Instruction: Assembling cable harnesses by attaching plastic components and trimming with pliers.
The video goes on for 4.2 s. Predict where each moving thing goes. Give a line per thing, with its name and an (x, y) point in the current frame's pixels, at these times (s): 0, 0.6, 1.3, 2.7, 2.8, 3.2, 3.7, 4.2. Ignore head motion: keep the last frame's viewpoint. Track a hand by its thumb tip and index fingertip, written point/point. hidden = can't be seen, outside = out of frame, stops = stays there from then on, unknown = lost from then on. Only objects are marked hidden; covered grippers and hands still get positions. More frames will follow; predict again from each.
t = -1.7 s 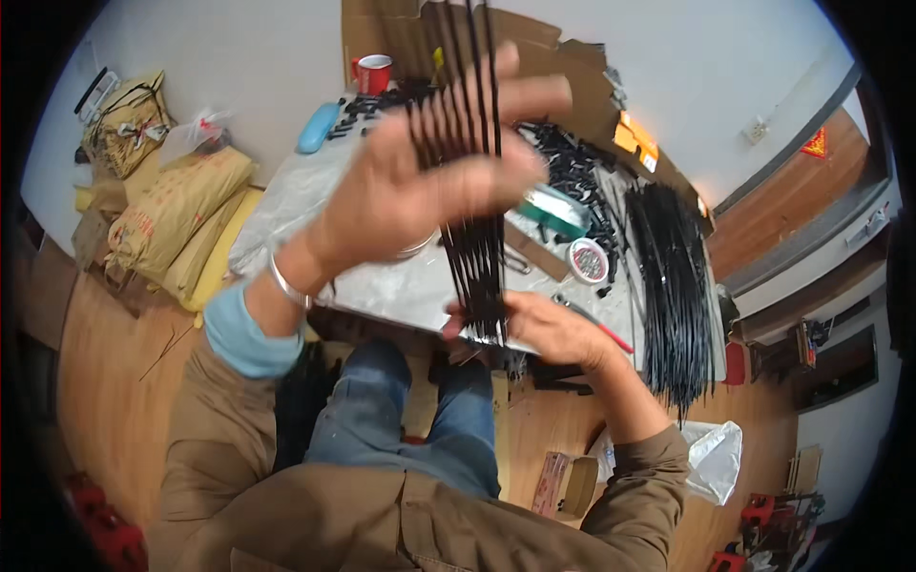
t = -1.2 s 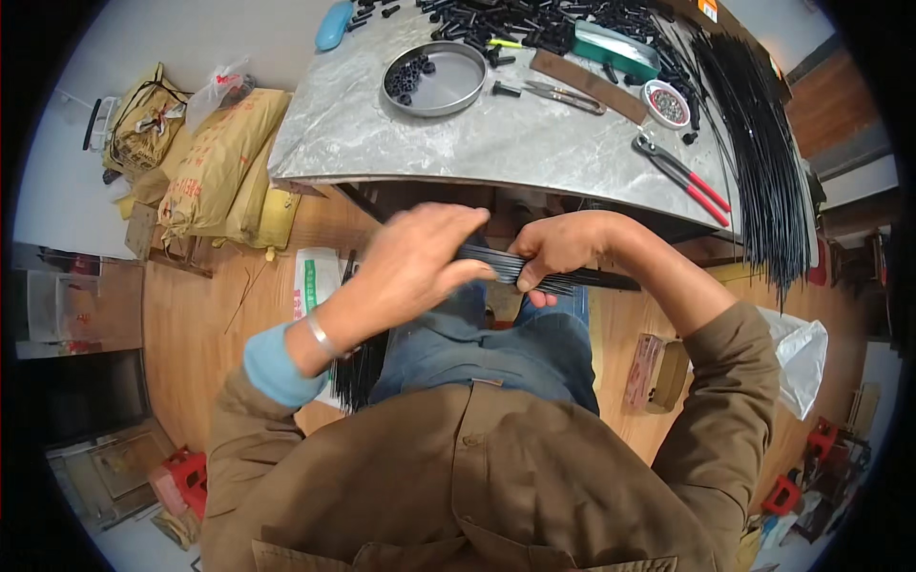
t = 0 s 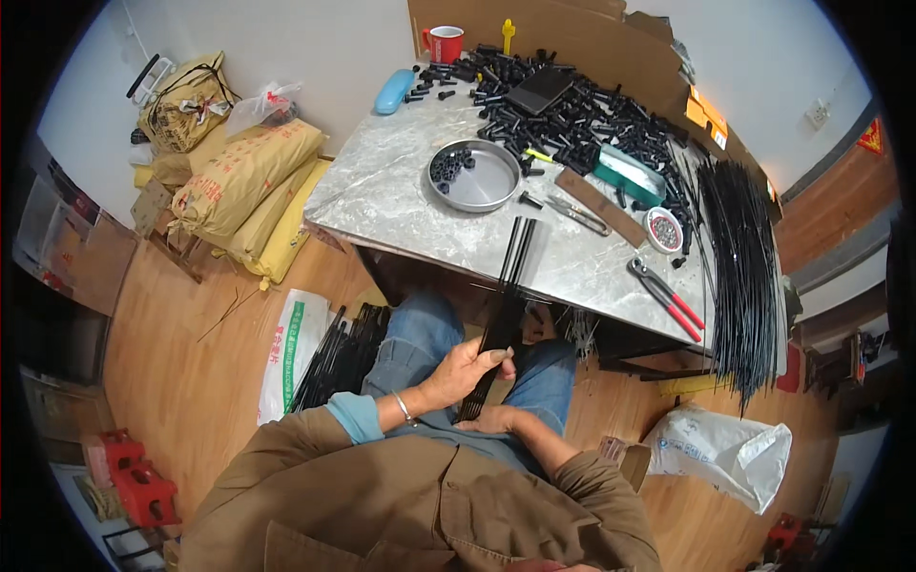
bundle of thin black ribs: (501, 322) (556, 364) (521, 390) (521, 398) (519, 391) (528, 378) (552, 370) (558, 365)
left hand: (506, 348)/(514, 347) (558, 337)/(570, 362) (564, 342)/(571, 329) (553, 355)/(563, 352) (553, 349)/(564, 345) (565, 156)/(561, 157) (606, 129)/(602, 124) (583, 63)/(585, 67)
right hand: (455, 429)/(458, 415) (665, 295)/(607, 263) (586, 338)/(587, 336) (536, 381)/(529, 363) (531, 360)/(521, 352) (538, 344)/(521, 334) (540, 355)/(519, 346) (547, 353)/(532, 343)

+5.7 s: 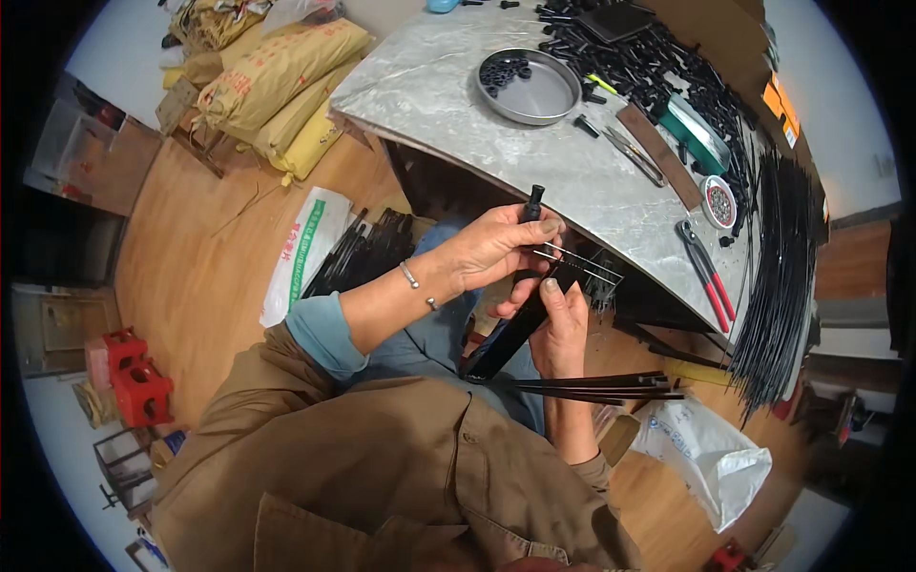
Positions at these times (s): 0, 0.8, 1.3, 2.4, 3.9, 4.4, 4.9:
black plastic tubular runner: (531, 212) (539, 206) (538, 202) (537, 200) (525, 213) (518, 225) (517, 230)
left hand: (550, 223)/(558, 226) (557, 218)/(565, 218) (566, 216)/(572, 217) (568, 216)/(570, 215) (554, 234)/(554, 230) (548, 251)/(546, 238) (546, 255)/(546, 241)

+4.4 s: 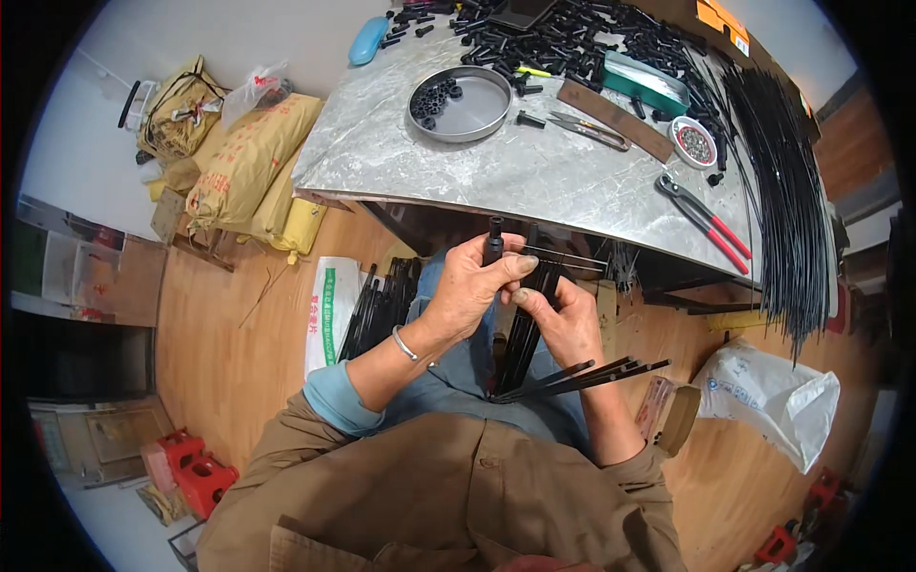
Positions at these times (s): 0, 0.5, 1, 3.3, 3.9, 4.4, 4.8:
bundle of thin black ribs: (522, 329) (522, 330) (523, 332) (512, 351) (514, 348) (520, 348) (526, 345)
black plastic tubular runner: (492, 243) (492, 248) (492, 253) (528, 228) (531, 229) (532, 230) (541, 232)
left hand: (528, 259)/(525, 246) (526, 263)/(525, 249) (526, 270)/(528, 263) (532, 214)/(546, 229) (533, 211)/(546, 229) (534, 271)/(532, 258) (536, 276)/(538, 247)
right hand: (522, 289)/(519, 287) (522, 288)/(511, 289) (523, 297)/(513, 294) (527, 276)/(522, 268) (527, 279)/(519, 271) (526, 278)/(521, 264) (528, 288)/(532, 280)

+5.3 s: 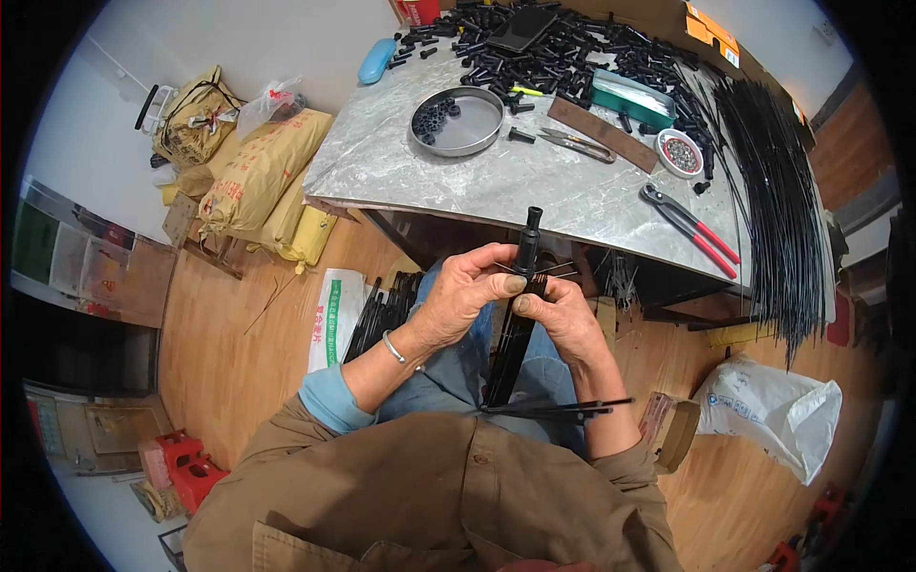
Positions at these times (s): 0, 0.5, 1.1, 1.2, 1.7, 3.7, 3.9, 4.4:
bundle of thin black ribs: (511, 343) (505, 352) (507, 357) (509, 359) (507, 366) (506, 324) (509, 327) (511, 331)
black plastic tubular runner: (528, 240) (525, 241) (528, 243) (529, 244) (532, 259) (542, 225) (542, 226) (550, 232)
left hand: (518, 282)/(529, 259) (514, 281)/(528, 262) (513, 285)/(528, 260) (516, 288)/(532, 263) (517, 308)/(534, 276) (529, 262)/(529, 242) (530, 263)/(527, 245) (534, 269)/(531, 247)
right hand: (515, 301)/(510, 292) (508, 297)/(506, 295) (514, 303)/(514, 320) (518, 306)/(516, 320) (526, 312)/(503, 294) (524, 276)/(534, 298) (525, 276)/(531, 295) (527, 280)/(529, 290)

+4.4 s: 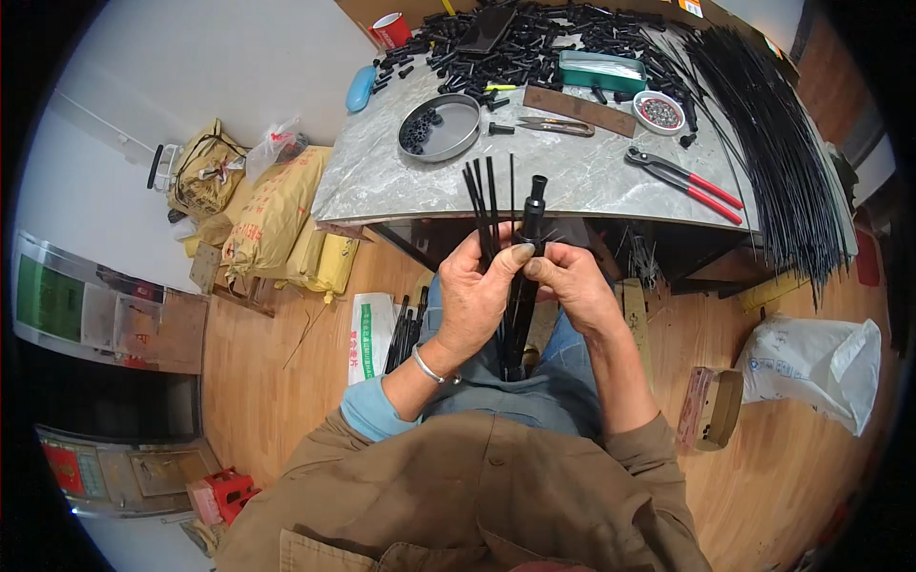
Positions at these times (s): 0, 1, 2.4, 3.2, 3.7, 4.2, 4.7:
black plastic tubular runner: (534, 210) (531, 216) (518, 207) (522, 225) (522, 234) (518, 230) (500, 212)
left hand: (523, 247)/(518, 227) (517, 247)/(521, 234) (518, 242)/(518, 228) (509, 251)/(525, 242) (504, 258)/(520, 245) (498, 247)/(524, 247) (496, 235)/(515, 239)
right hand: (521, 260)/(528, 271) (519, 268)/(530, 277) (507, 269)/(528, 288) (509, 282)/(529, 289) (512, 286)/(526, 291) (502, 285)/(512, 246) (515, 263)/(529, 232)

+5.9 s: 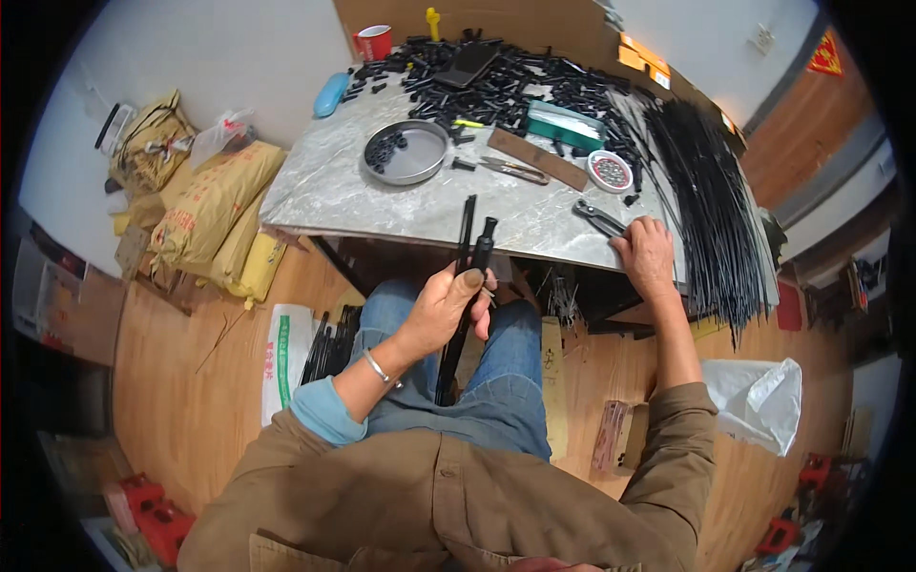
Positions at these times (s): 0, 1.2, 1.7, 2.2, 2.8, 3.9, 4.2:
bundle of thin black ribs: (458, 332) (444, 329) (436, 327) (437, 328) (437, 330) (440, 326) (442, 325)
black plastic tubular runner: (484, 247) (473, 243) (462, 243) (468, 249) (472, 251) (471, 244) (470, 240)
red-handled pliers: (613, 227) (520, 348) (521, 329) (516, 341) (498, 367) (549, 302) (536, 325)
left hand: (474, 271)/(491, 282) (463, 266)/(482, 283) (449, 267)/(472, 288) (451, 272)/(473, 291) (455, 270)/(478, 299) (472, 267)/(480, 291) (485, 265)/(482, 285)
right hand: (617, 241)/(630, 239) (527, 377)/(518, 365) (529, 363)/(527, 355) (521, 371)/(516, 362) (494, 377)/(503, 402) (580, 324)/(579, 290) (554, 338)/(563, 324)

